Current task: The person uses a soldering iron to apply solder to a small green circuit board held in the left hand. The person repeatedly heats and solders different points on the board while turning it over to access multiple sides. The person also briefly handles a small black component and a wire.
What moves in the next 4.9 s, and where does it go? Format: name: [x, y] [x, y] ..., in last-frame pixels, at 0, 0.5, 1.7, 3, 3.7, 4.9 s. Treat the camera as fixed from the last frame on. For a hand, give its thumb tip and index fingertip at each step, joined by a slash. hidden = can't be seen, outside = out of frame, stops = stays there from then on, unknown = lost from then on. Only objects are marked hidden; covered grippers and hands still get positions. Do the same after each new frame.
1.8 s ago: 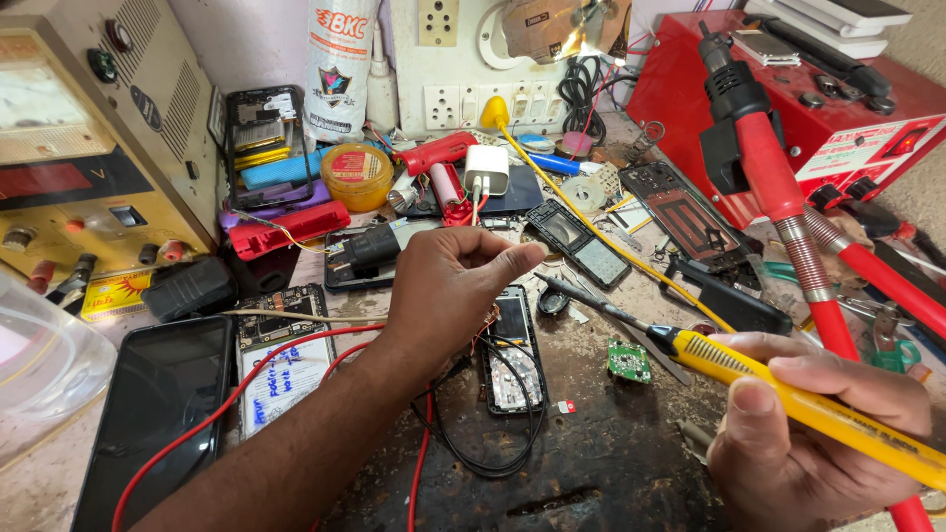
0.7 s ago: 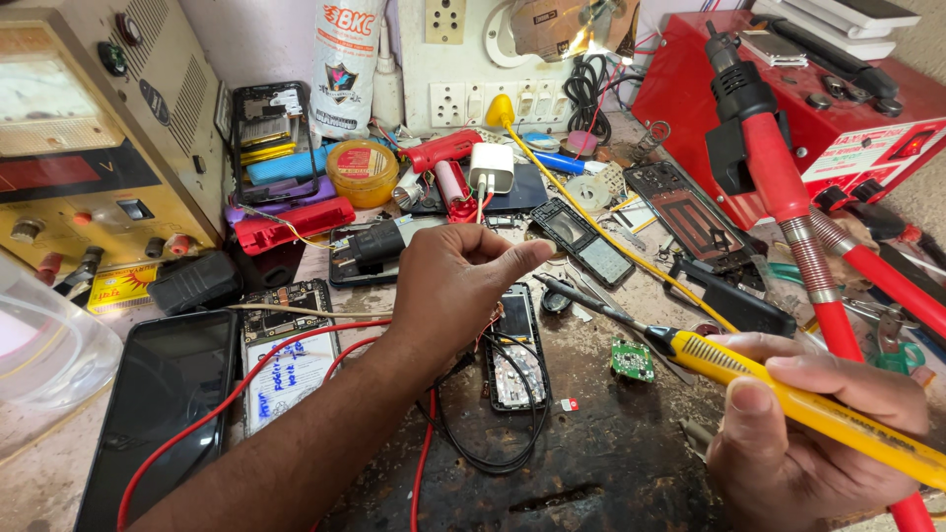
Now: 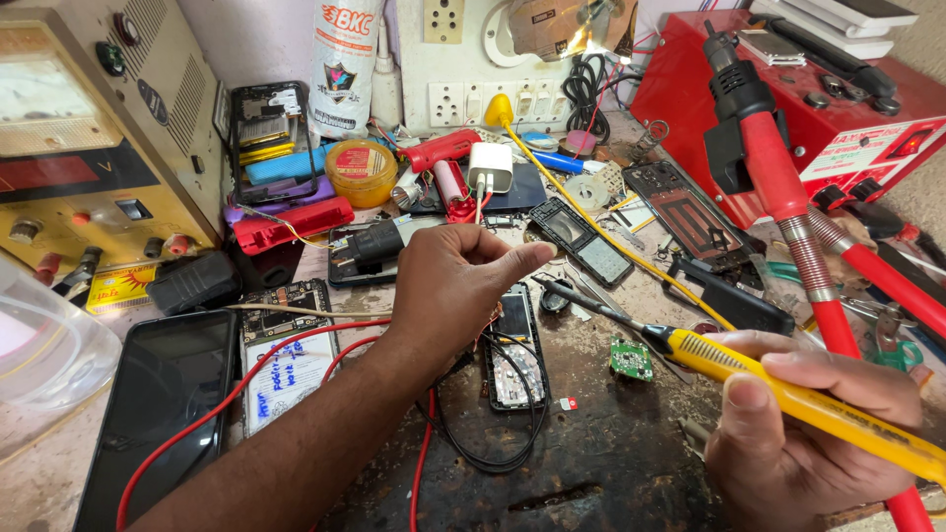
yellow soldering iron: [755, 377] [772, 356] [753, 370] [779, 348] [875, 120] [731, 74]
left hand: [549, 253]/[513, 278] [547, 248]/[519, 270] [543, 250]/[504, 281] [539, 254]/[542, 255] [535, 251]/[541, 242] [507, 220]/[513, 206]
right hand: [744, 378]/[791, 375] [771, 363]/[807, 369] [745, 374]/[783, 372] [805, 356]/[822, 358] [892, 113]/[901, 105] [700, 84]/[712, 87]

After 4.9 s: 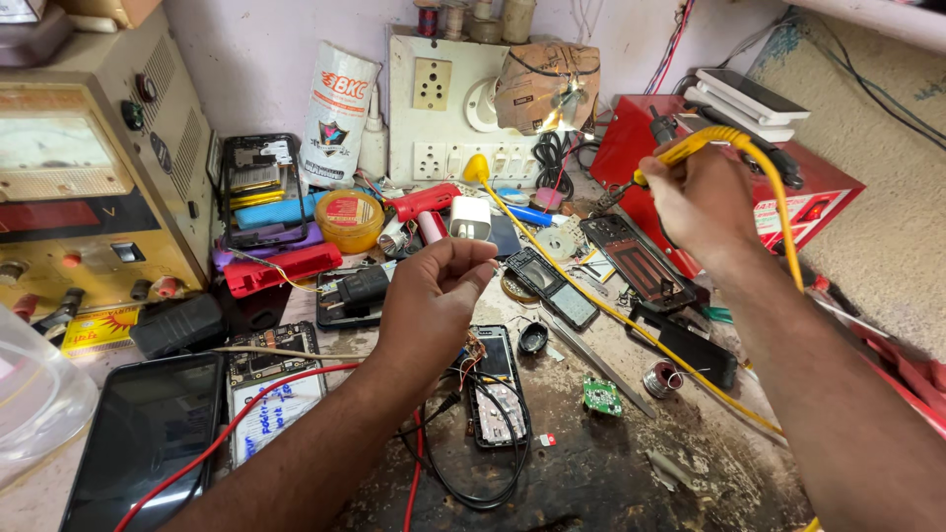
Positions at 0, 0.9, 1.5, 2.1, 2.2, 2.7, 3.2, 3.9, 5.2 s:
yellow soldering iron: [673, 155] [631, 199] stops
small brown circuit board: [473, 349] [473, 349] [460, 346] [488, 314] [496, 316] [496, 326] [511, 322] [530, 309] [499, 288]
small black component: hidden [515, 317] [539, 311] [533, 316] [530, 319] hidden hidden hidden [548, 310]
looped black cable: [482, 504] [482, 504] [478, 503] [480, 491] [481, 492] [483, 494] [479, 492] [479, 494] [485, 478]
left hand: [491, 270]/[496, 258] [511, 317]/[506, 299] [471, 379]/[456, 321] [501, 349]/[495, 289] [501, 348]/[503, 294] [500, 359]/[505, 291] [494, 351]/[500, 279] [501, 337]/[495, 306] [492, 311]/[489, 286]
right hand: [648, 162]/[658, 164] [516, 331]/[507, 315] [553, 310]/[532, 299] [549, 320]/[537, 305] [540, 326]/[530, 311] [547, 323]/[538, 312] [545, 315]/[530, 315] [567, 296]/[553, 306] [575, 303]/[545, 299]

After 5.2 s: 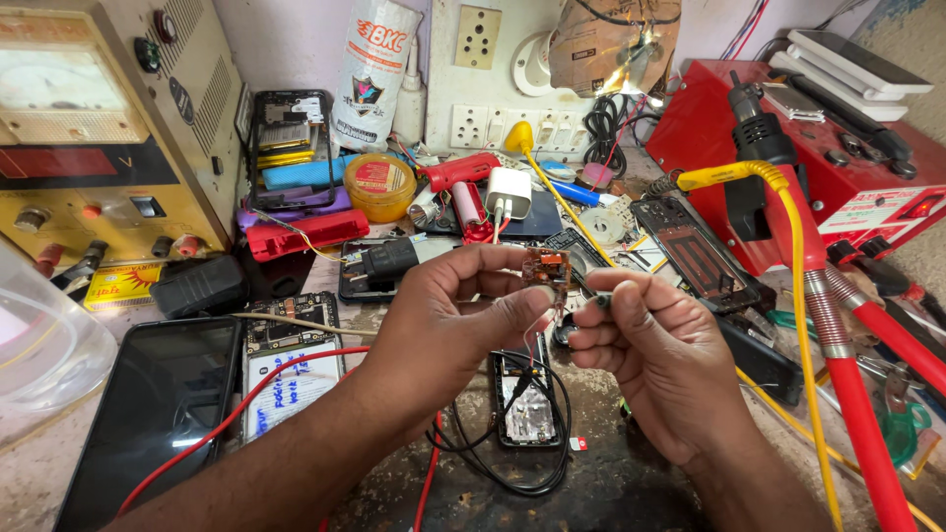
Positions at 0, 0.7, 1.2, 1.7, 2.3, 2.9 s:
right hand: [634, 294]/[598, 287] [623, 304]/[600, 280] [616, 311]/[607, 294] [619, 310]/[607, 285] [622, 317]/[612, 293] [601, 319]/[598, 295]

